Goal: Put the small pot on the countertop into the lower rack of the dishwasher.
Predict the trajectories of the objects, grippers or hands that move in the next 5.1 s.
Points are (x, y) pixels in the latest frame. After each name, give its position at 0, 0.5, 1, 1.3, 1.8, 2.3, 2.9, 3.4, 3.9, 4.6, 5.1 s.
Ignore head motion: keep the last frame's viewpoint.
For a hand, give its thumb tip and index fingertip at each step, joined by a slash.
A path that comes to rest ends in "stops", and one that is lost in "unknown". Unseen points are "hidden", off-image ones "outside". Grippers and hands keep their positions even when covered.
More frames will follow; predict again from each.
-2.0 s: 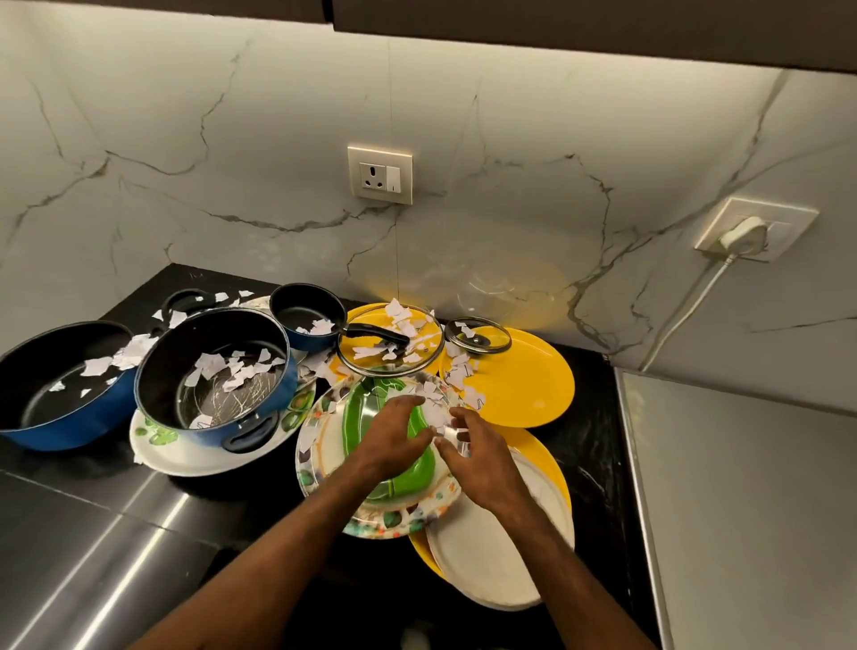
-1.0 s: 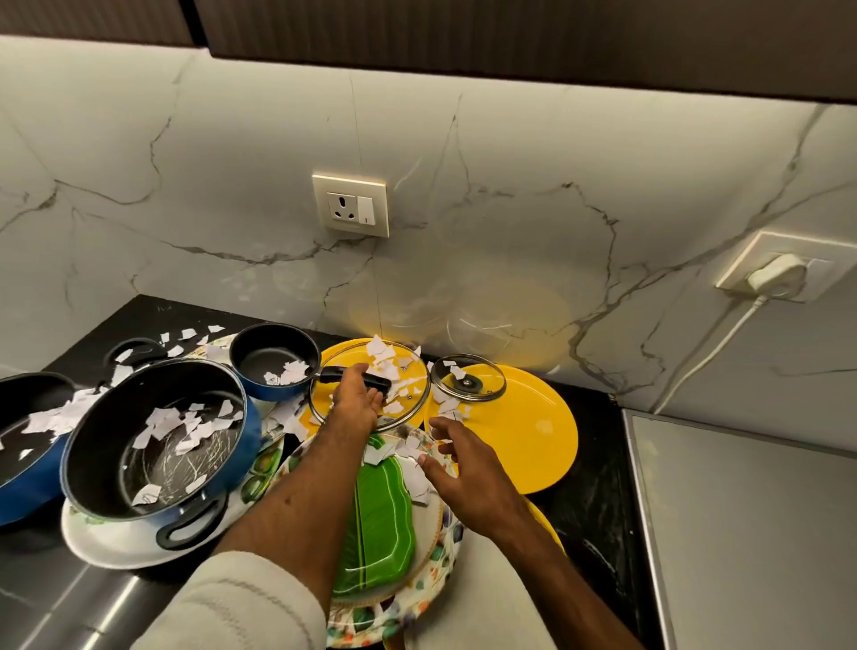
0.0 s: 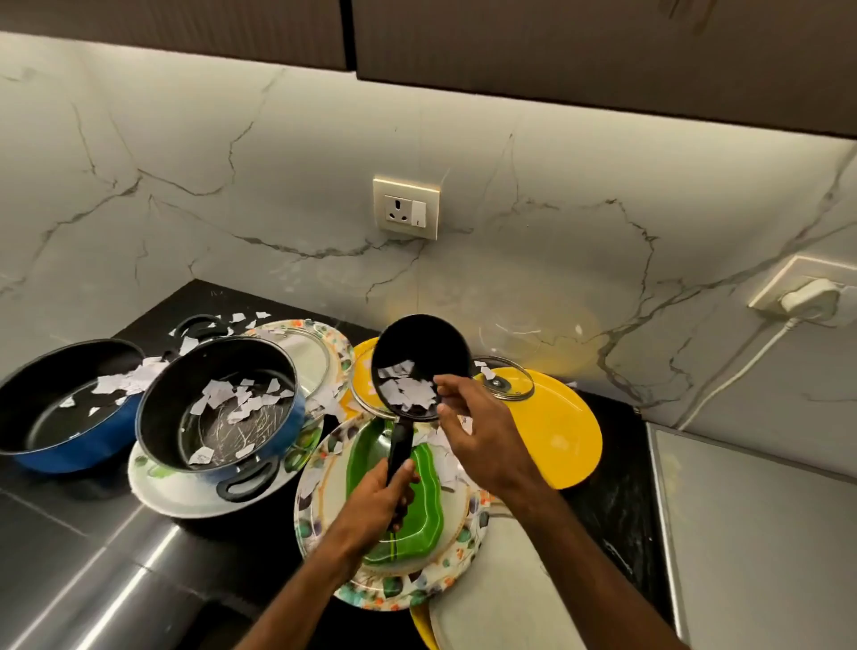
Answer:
small blue saucepan with black handle: (422, 366) (454, 381) (479, 393) (453, 393) (455, 399) (597, 515) outside outside hidden outside outside
left hand: (412, 464)/(419, 482) (412, 479)/(413, 496) (425, 482)/(424, 488) (404, 475)/(400, 478) (405, 484)/(403, 488) (475, 549)/(485, 525) outside outside outside outside outside
right hand: (444, 407)/(438, 379) (460, 434)/(431, 390) (451, 442)/(442, 433) (470, 459)/(449, 432) (488, 444)/(477, 440) (665, 512)/(627, 494) outside outside unknown

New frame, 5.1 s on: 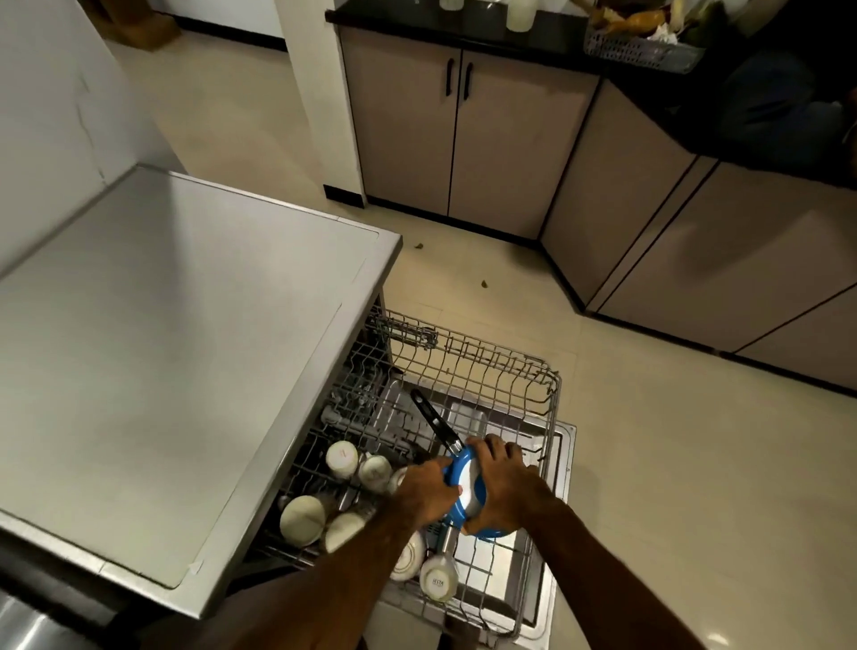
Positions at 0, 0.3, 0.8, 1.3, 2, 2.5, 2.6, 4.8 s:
small blue saucepan with black handle: (471, 489) (477, 510) (470, 517) (470, 523) (469, 517) (468, 519) (470, 523) (460, 511)
small white cup with blue print: hidden (440, 494) (441, 491) (443, 491) (446, 490) (435, 473) (432, 467) hidden
left hand: (458, 491)/(457, 467) (434, 504)/(440, 481) (431, 527)/(431, 498) (430, 511)/(452, 478) (438, 510)/(447, 469) (431, 486)/(429, 448) (428, 479)/(427, 441) unknown
right hand: (461, 533)/(470, 441) (465, 549)/(481, 462) (455, 556)/(483, 471) (452, 560)/(483, 476) (449, 565)/(484, 480) (450, 566)/(486, 478) (451, 571)/(486, 482) (446, 545)/(473, 471)

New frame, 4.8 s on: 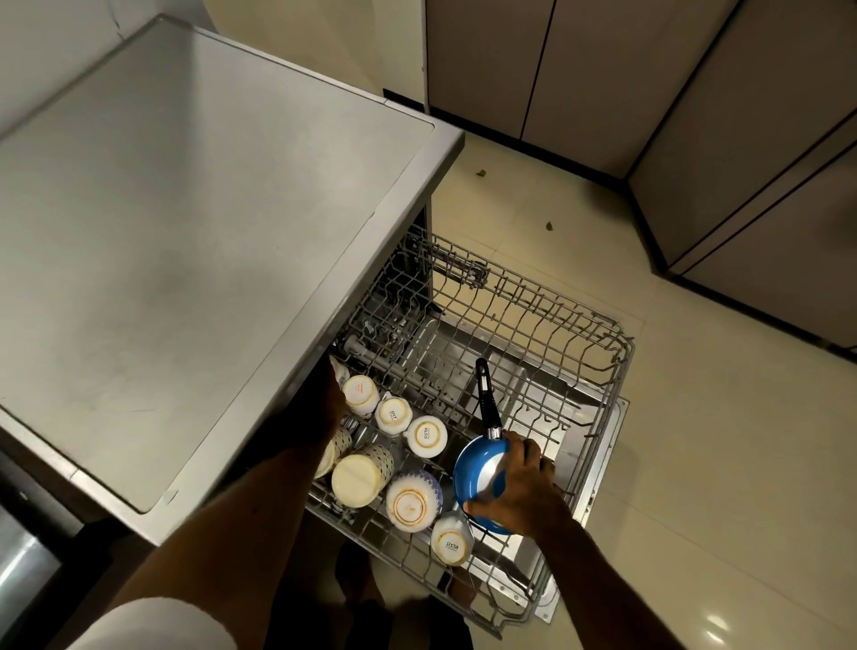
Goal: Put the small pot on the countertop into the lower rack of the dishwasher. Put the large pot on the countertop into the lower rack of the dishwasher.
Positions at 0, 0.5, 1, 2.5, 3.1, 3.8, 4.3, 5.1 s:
right hand: (462, 512)/(506, 435) (462, 512)/(505, 435) (464, 513)/(507, 435) outside outside outside outside unknown

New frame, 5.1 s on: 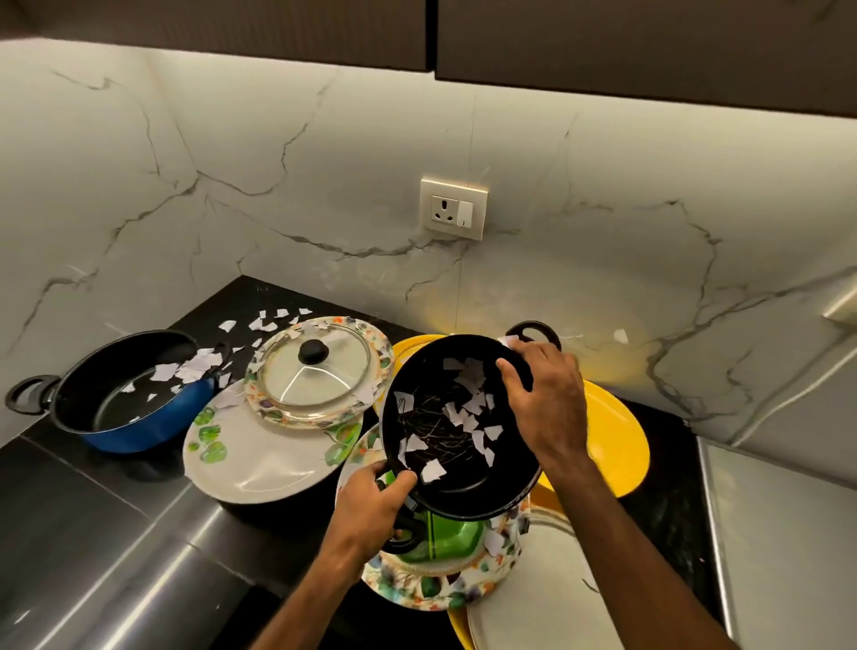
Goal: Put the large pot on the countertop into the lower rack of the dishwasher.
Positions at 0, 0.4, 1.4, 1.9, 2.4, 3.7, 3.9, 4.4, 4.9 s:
large blue two-handled pot: (462, 426) (481, 429) (512, 420) (507, 399) (436, 355) (449, 429) (468, 505) outside hidden
left hand: (413, 472)/(409, 467) (427, 468)/(427, 465) (456, 447)/(454, 433) (453, 434)/(447, 421) (401, 395)/(378, 374) (387, 501)/(389, 515) (385, 587)/(393, 606) outside unknown
right hand: (505, 363)/(514, 339) (484, 395)/(499, 368) (489, 437)/(504, 421) (440, 429)/(431, 421) (452, 427)/(456, 432) (508, 503)/(567, 471) (506, 588)/(548, 544) outside unknown

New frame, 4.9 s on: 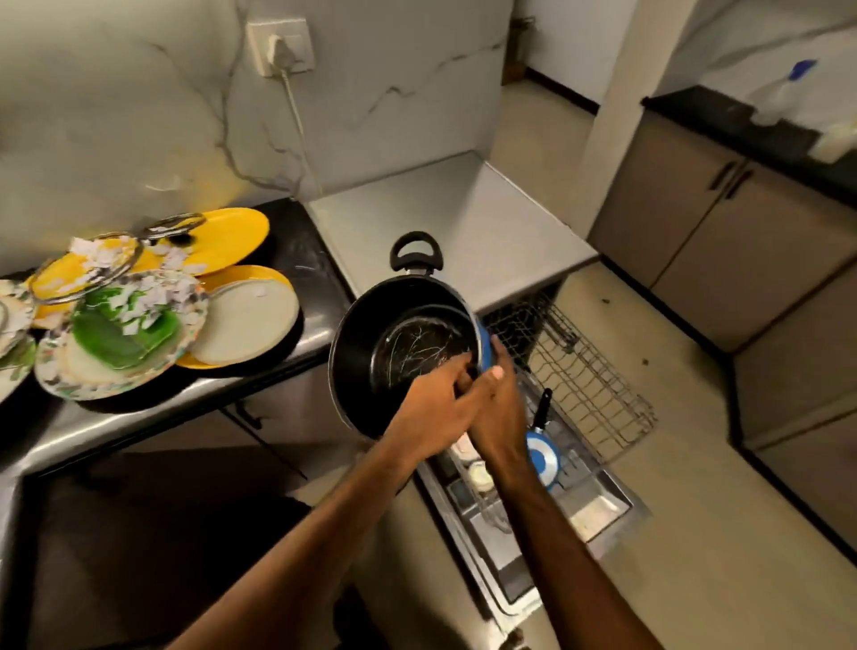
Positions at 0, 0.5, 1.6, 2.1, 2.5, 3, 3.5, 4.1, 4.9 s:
large blue two-handled pot: (408, 358) (499, 381) (552, 342) (577, 366) (554, 366) (532, 358) (528, 367) (523, 365) (466, 285)
left hand: (500, 374)/(491, 379) (540, 367)/(541, 365) (558, 298)/(565, 319) (591, 331)/(572, 356) (595, 358)/(541, 354) (546, 359)/(522, 359) (536, 367)/(512, 361) (532, 371)/(517, 373) (581, 480)/(574, 479)
right hand: (460, 364)/(489, 331) (594, 406)/(609, 368) (616, 399)/(618, 387) (642, 408)/(640, 400) (606, 406)/(609, 400) (569, 395)/(576, 385) (554, 404)/(565, 396) (559, 403)/(561, 396) (603, 464)/(597, 462)

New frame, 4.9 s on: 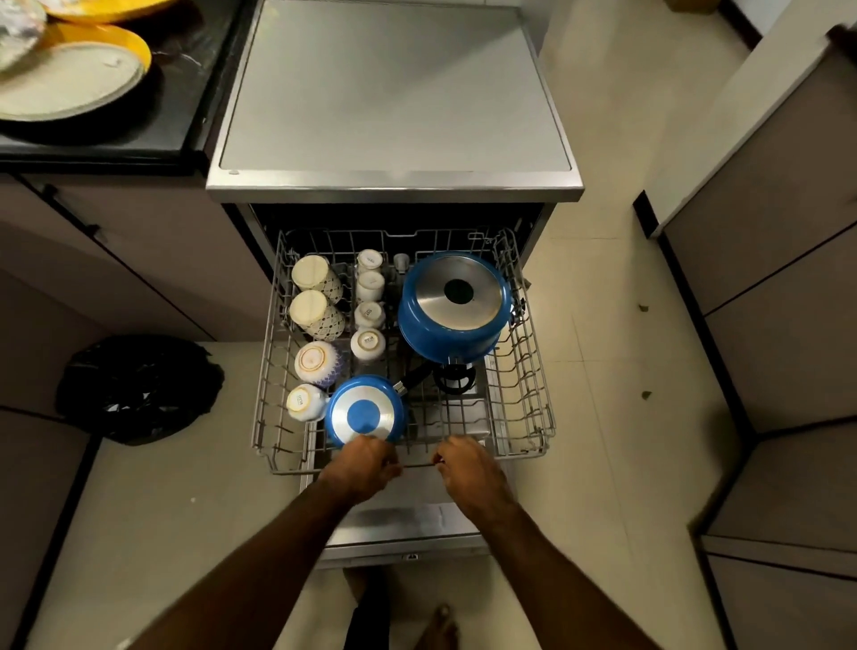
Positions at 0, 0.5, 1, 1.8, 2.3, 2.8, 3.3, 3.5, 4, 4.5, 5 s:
upper wire dishwasher rack: (404, 351) (402, 340) (398, 279) (393, 247) stops
lower wire dishwasher rack: hidden hidden hidden (388, 283) (388, 283) (388, 283) (395, 293) (398, 295) (400, 334) (400, 352) (401, 373)
left hand: (397, 465)/(395, 461) (389, 443)/(392, 437) (381, 354)/(384, 350) (378, 255)/(377, 255) (380, 249)/(379, 250) (377, 312)/(383, 295) (383, 324)/(387, 294) (383, 324)/(390, 307) (388, 401)/(392, 391) (388, 441)/(397, 419) (386, 464)/(393, 443)
right hand: (436, 461)/(433, 455) (443, 443)/(435, 428) (440, 359)/(432, 343) (425, 264)/(421, 254) (426, 254)/(421, 239) (423, 322)/(414, 300) (414, 322)/(410, 292) (418, 315)/(415, 304) (423, 382)/(422, 382) (426, 412)/(426, 413) (428, 442)/(426, 434)

